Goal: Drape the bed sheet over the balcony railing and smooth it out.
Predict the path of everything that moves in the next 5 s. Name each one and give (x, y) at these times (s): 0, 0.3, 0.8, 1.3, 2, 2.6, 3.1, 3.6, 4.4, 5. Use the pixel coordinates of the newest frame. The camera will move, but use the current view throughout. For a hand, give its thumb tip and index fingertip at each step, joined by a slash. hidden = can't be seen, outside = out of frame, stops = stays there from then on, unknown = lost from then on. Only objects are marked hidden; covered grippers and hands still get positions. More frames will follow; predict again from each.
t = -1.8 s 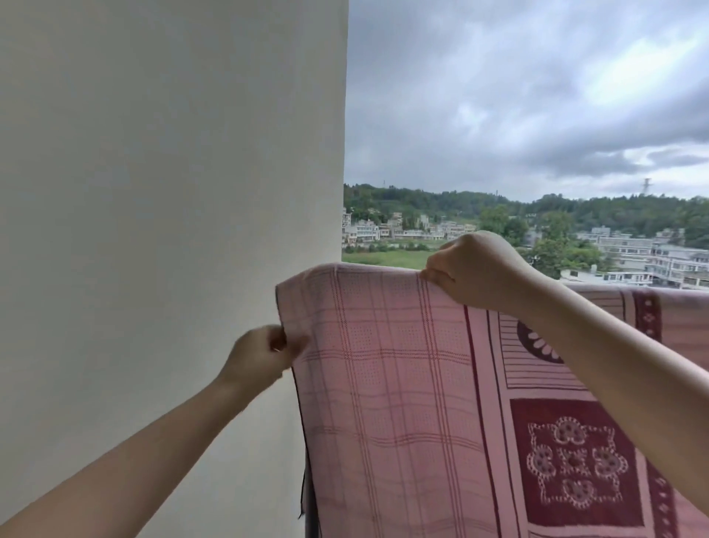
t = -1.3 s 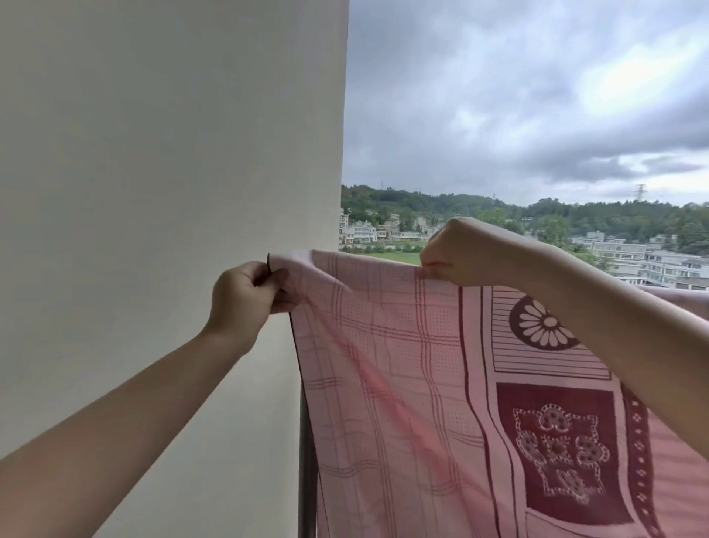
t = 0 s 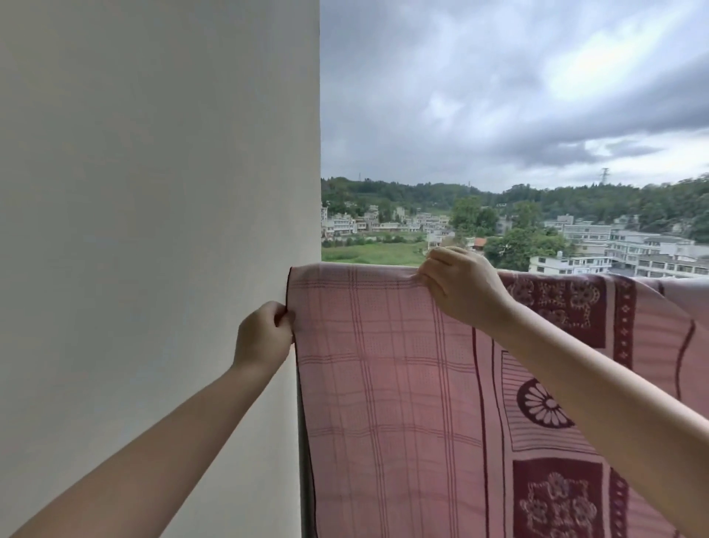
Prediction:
pink patterned bed sheet: (476, 405) (453, 330) (459, 370) (509, 429) (455, 305) (564, 440) outside outside outside hidden
left hand: (287, 309)/(293, 321) (266, 199)/(268, 207) (316, 257)/(322, 268) (295, 329)/(302, 343) (337, 211)/(317, 202) (401, 286)/(385, 282) outside unknown
right hand: (422, 279)/(425, 281) (415, 183)/(406, 178) (389, 258)/(407, 279) (428, 280)/(422, 266) (424, 220)/(436, 225) (467, 291)/(453, 273) outside unknown

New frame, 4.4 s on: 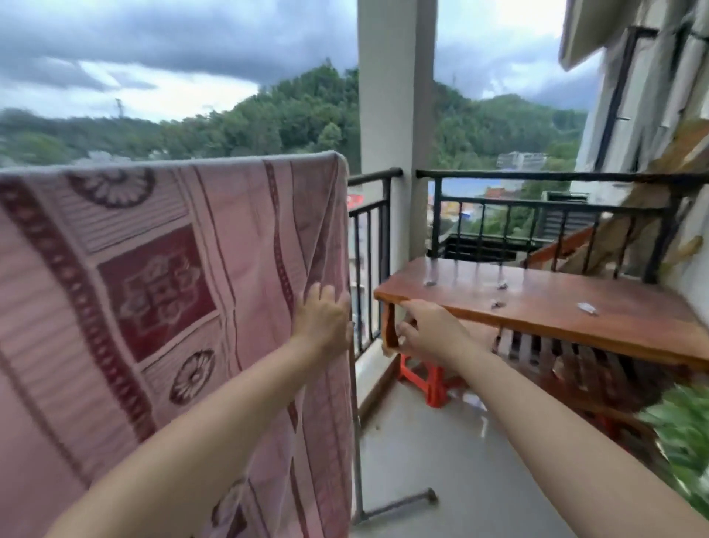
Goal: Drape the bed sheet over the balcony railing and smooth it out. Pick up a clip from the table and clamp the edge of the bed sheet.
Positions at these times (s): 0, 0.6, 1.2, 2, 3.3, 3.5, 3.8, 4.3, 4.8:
pink patterned bed sheet: (177, 322) (300, 231) (388, 170) (395, 186) (408, 194) (408, 204) (414, 263) stops
left hand: (351, 319)/(344, 299) (321, 153)/(305, 151) (309, 160)/(307, 157) (319, 143)/(312, 153) (321, 157)/(307, 151) (333, 183)/(316, 173) (358, 244)/(351, 242) (451, 282)/(444, 275) (487, 290)/(481, 286)
right hand: (397, 320)/(401, 307) (342, 158)/(340, 153) (333, 151)/(342, 151) (310, 169)/(310, 176) (322, 178)/(308, 158) (324, 186)/(314, 166) (350, 233)/(339, 227) (472, 279)/(470, 271) (512, 298)/(504, 292)

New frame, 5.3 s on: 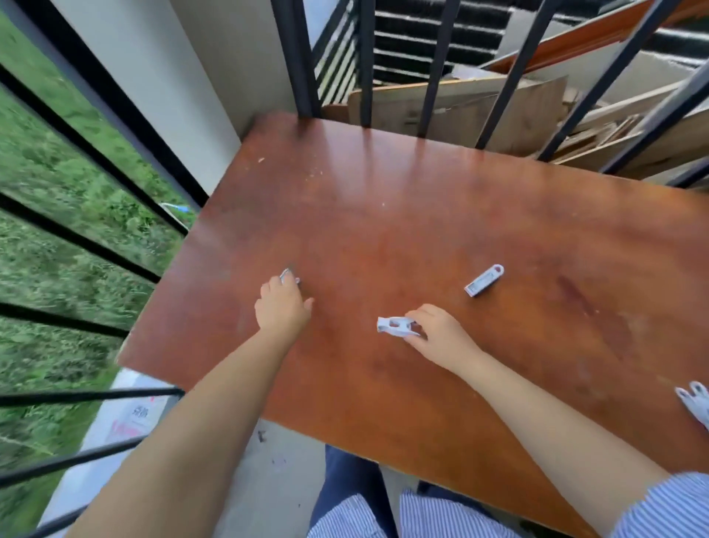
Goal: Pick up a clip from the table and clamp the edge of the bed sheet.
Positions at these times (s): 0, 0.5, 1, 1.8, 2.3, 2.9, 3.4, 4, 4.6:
pale gray plastic clip: (397, 326) (332, 298) outside hidden hidden hidden hidden hidden hidden
pale gray plastic clip: (288, 276) (266, 297) outside hidden hidden hidden hidden hidden hidden
left hand: (310, 297)/(290, 277) (272, 295)/(263, 280) outside unknown
right hand: (407, 334)/(408, 321) (339, 301)/(341, 282) outside unknown

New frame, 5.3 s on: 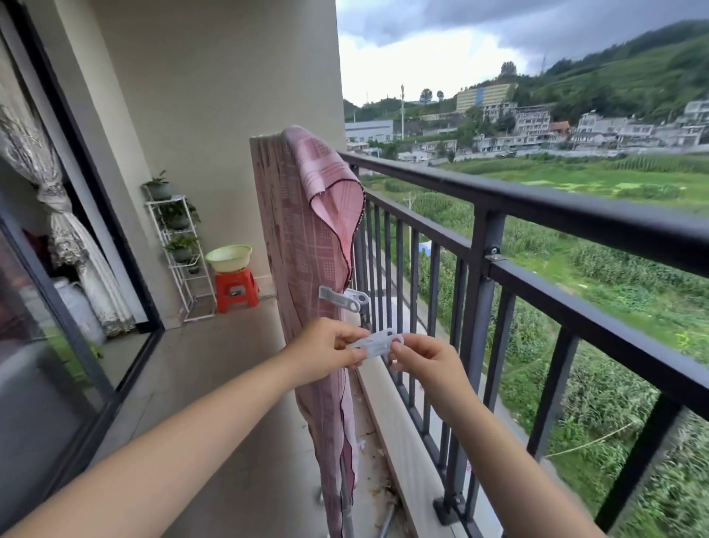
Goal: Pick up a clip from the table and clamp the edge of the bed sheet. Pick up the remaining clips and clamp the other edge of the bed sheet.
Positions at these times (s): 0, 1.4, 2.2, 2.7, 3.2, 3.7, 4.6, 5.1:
pink patterned bed sheet: (310, 283) (299, 276) (301, 263) (307, 277) (310, 266) (308, 265) hidden hidden
pale gray plastic clip: (376, 344) hidden hidden (398, 450) (403, 414) (379, 406) hidden hidden
left hand: (362, 354)/(369, 333) (315, 366)/(307, 381) (348, 368)/(340, 379) (348, 382)/(337, 391) (361, 390)/(346, 396) (358, 388)/(349, 391) unknown
right hand: (387, 346)/(381, 343) (331, 394)/(334, 405) (362, 415)/(354, 429) (392, 425)/(381, 421) (391, 429)/(398, 414) (363, 418)/(380, 394) unknown

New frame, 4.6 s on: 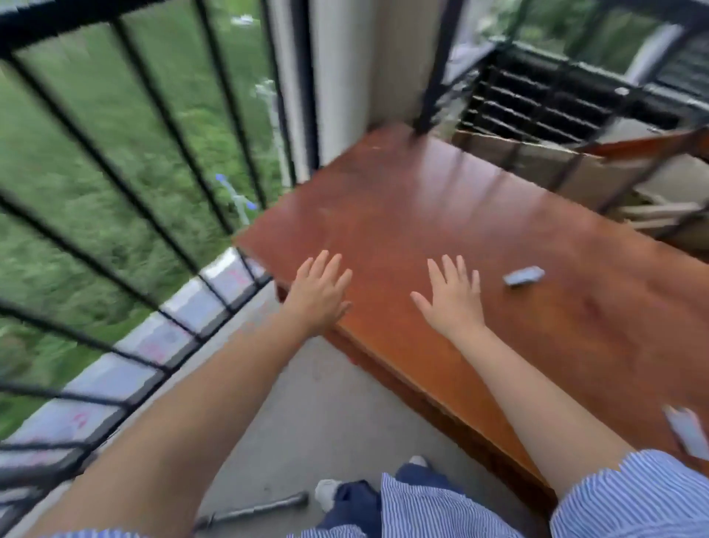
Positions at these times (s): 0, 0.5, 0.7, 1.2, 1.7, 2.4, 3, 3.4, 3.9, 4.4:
pale gray plastic clip: (524, 276) (524, 276) (524, 276) (530, 274) (443, 283) hidden hidden hidden hidden hidden
pale gray plastic clip: (688, 430) (688, 430) (688, 430) (631, 366) (524, 292) hidden hidden hidden hidden hidden
left hand: (349, 307)/(347, 269) (550, 331)/(551, 301) (535, 303)/(538, 276) (530, 275)/(519, 273) (454, 291)/(442, 269) unknown
right hand: (415, 288)/(432, 256) (677, 420)/outside (662, 412)/(693, 402) (627, 366)/(630, 367) (508, 285)/(505, 278) unknown

